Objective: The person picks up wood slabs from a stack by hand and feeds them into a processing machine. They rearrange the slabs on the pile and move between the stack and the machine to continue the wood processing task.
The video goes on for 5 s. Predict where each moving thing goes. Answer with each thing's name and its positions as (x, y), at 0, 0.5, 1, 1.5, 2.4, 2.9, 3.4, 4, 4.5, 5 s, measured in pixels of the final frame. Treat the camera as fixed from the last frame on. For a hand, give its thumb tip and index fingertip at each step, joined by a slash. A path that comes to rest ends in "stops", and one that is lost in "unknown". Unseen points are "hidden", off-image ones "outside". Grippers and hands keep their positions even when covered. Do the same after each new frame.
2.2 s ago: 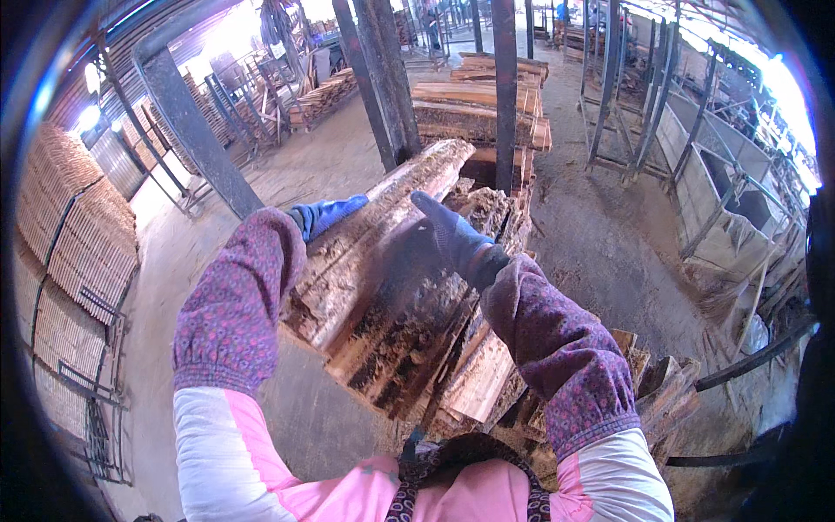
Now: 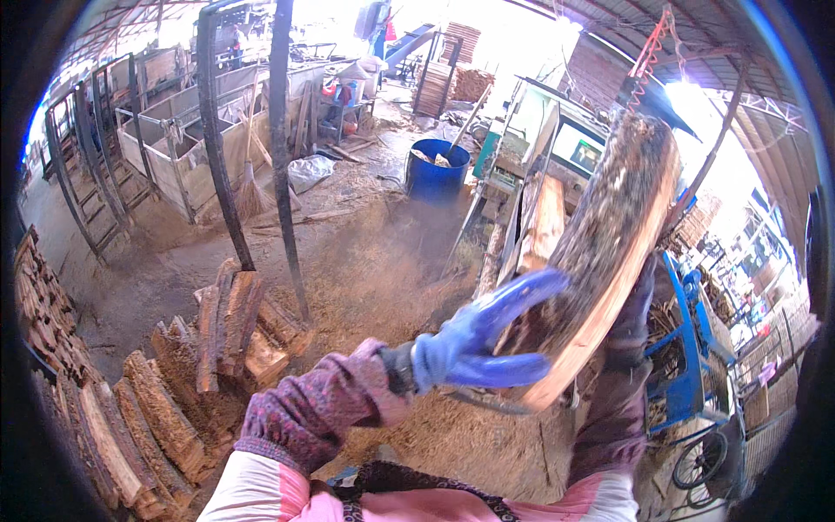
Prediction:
bundle of rough bark-covered slabs: (603, 261) (559, 222) hidden hidden hidden (569, 257) stops
wide pale wood slab: hidden hidden hidden hidden hidden (150, 437) (465, 350) (593, 209) (581, 221) (581, 221)
dark reddish bark slab: hidden hidden hidden hidden hidden (204, 407) (402, 369) (333, 327) (288, 434) (244, 343)
left hand: (538, 367)/(553, 279) (285, 420)/(285, 414) outside unknown
right hand: (653, 257)/(624, 232) (592, 218)/(590, 214) (310, 398)/(313, 409) unknown

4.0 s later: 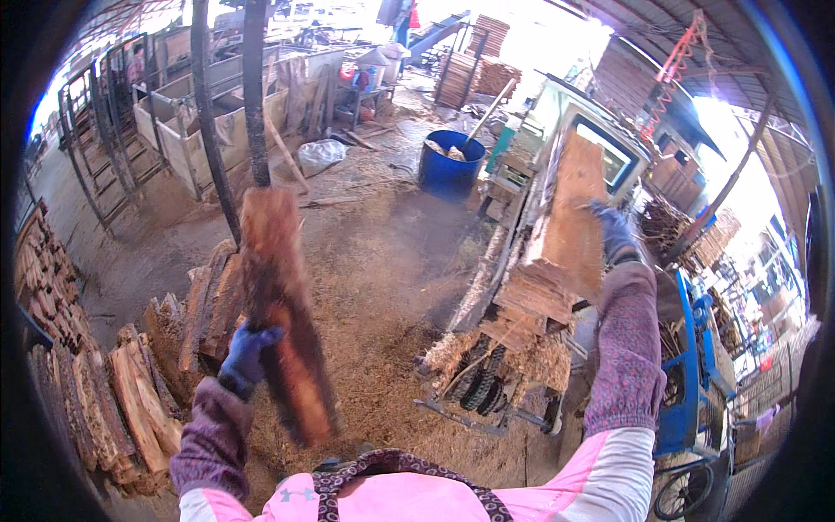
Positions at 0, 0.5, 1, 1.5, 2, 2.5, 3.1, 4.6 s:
wide pale wood slab: (571, 215) (557, 226) (557, 226) hidden hidden hidden hidden hidden
dark reddish bark slab: (284, 313) (241, 414) (206, 320) stops
bundle of narrow tan slabs: (144, 405) (144, 405) (144, 405) (158, 419) (166, 407) (153, 391) (148, 370) (547, 209)
left hand: (279, 334)/(279, 313) (230, 412)/(237, 415) (164, 392)/(154, 389) (165, 462)/(146, 460) (166, 443)/(151, 440) (128, 386)/(142, 384) (128, 380)/(144, 378) (402, 435)/(409, 429)
right hand: (585, 206)/(584, 206) (461, 317)/(473, 295) (278, 402)/(284, 386) (195, 427)/(201, 428) (195, 455)/(203, 464) (150, 413)/(158, 406) (145, 406)/(151, 401) (551, 366)/(550, 364)

